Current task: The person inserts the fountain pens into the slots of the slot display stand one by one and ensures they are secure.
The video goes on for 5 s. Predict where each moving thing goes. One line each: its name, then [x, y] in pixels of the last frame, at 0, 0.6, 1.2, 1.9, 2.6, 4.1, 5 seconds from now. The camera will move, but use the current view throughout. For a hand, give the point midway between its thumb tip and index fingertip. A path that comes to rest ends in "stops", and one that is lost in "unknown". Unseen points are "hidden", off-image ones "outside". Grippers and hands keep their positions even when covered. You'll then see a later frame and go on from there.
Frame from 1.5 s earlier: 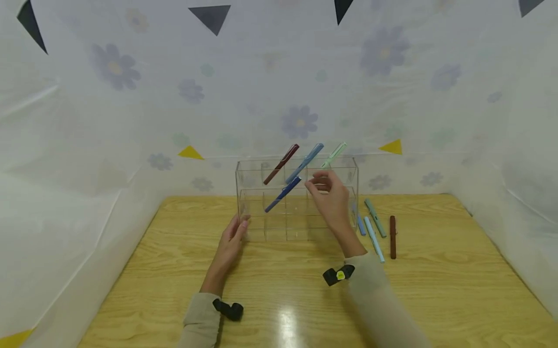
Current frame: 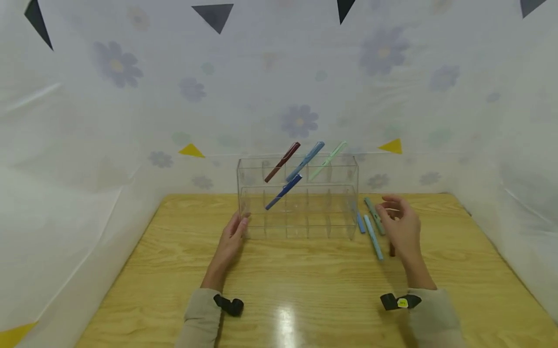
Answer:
dark brown fountain pen: [392, 248] [392, 248] [392, 235] [395, 228] [401, 213] [347, 178] [309, 186]
right hand: [382, 201] [397, 214] [395, 225] [397, 225] [399, 208] [358, 164] [318, 172]

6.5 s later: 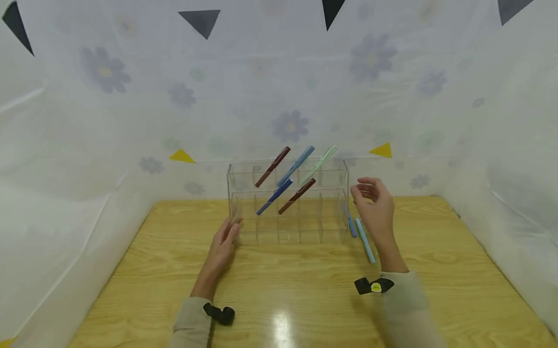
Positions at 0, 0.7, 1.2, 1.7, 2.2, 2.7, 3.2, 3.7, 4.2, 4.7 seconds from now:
sage green fountain pen: hidden [366, 218] [366, 218] [366, 218] [375, 206] [380, 193] [373, 193] [360, 191] [346, 191] [348, 187]
right hand: [357, 184] [374, 205] [372, 215] [371, 220] [379, 206] [381, 190] [373, 185] [361, 181] [350, 175] [351, 169]

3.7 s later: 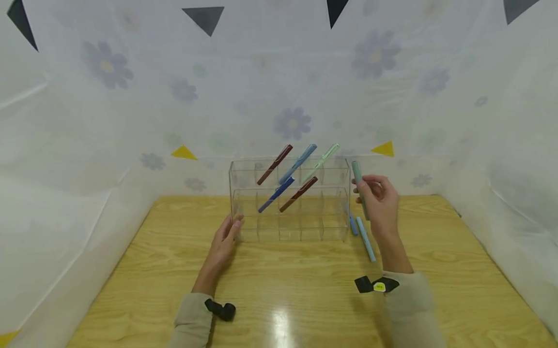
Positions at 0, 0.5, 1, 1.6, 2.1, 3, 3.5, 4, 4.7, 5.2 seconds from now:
sage green fountain pen: [362, 190] [348, 190] [350, 186] [340, 182] [334, 181] [320, 192] stops
right hand: [363, 181] [352, 174] [354, 168] [355, 164] [352, 164] [335, 177] [341, 179] [360, 189] [366, 216] [364, 223]

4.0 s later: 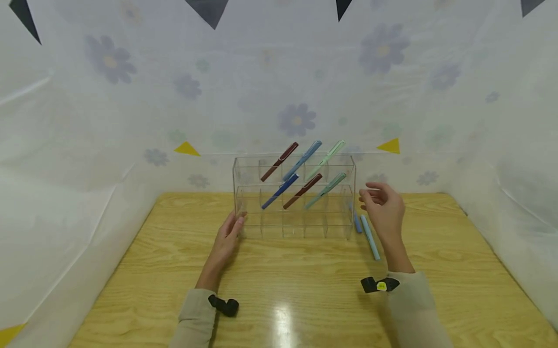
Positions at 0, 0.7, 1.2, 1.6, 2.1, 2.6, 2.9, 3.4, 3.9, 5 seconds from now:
pale blue fountain pen: [371, 237] [371, 237] [372, 237] [377, 232] [385, 215] [381, 208] [373, 206] [352, 202] [330, 195] [285, 208]
right hand: [365, 187] [371, 214] [369, 221] [375, 212] [385, 195] [383, 188] [381, 185] [366, 182] [349, 178] [303, 196]

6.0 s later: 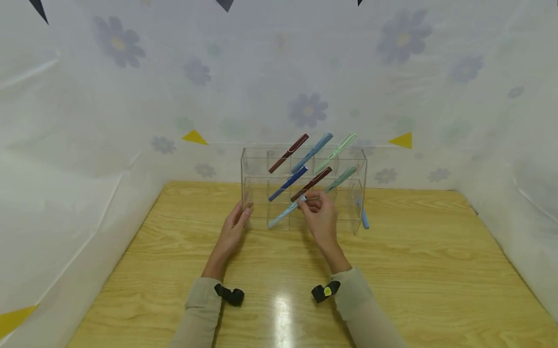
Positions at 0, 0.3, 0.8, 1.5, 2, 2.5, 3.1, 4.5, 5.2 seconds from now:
medium blue fountain pen: [364, 214] [364, 214] [364, 214] [364, 214] [364, 214] [363, 210] [377, 199] [360, 188] [332, 195]
right hand: [304, 198] [307, 198] [360, 177] [376, 189] [367, 201] [366, 206] [383, 192] [372, 174] [350, 182]

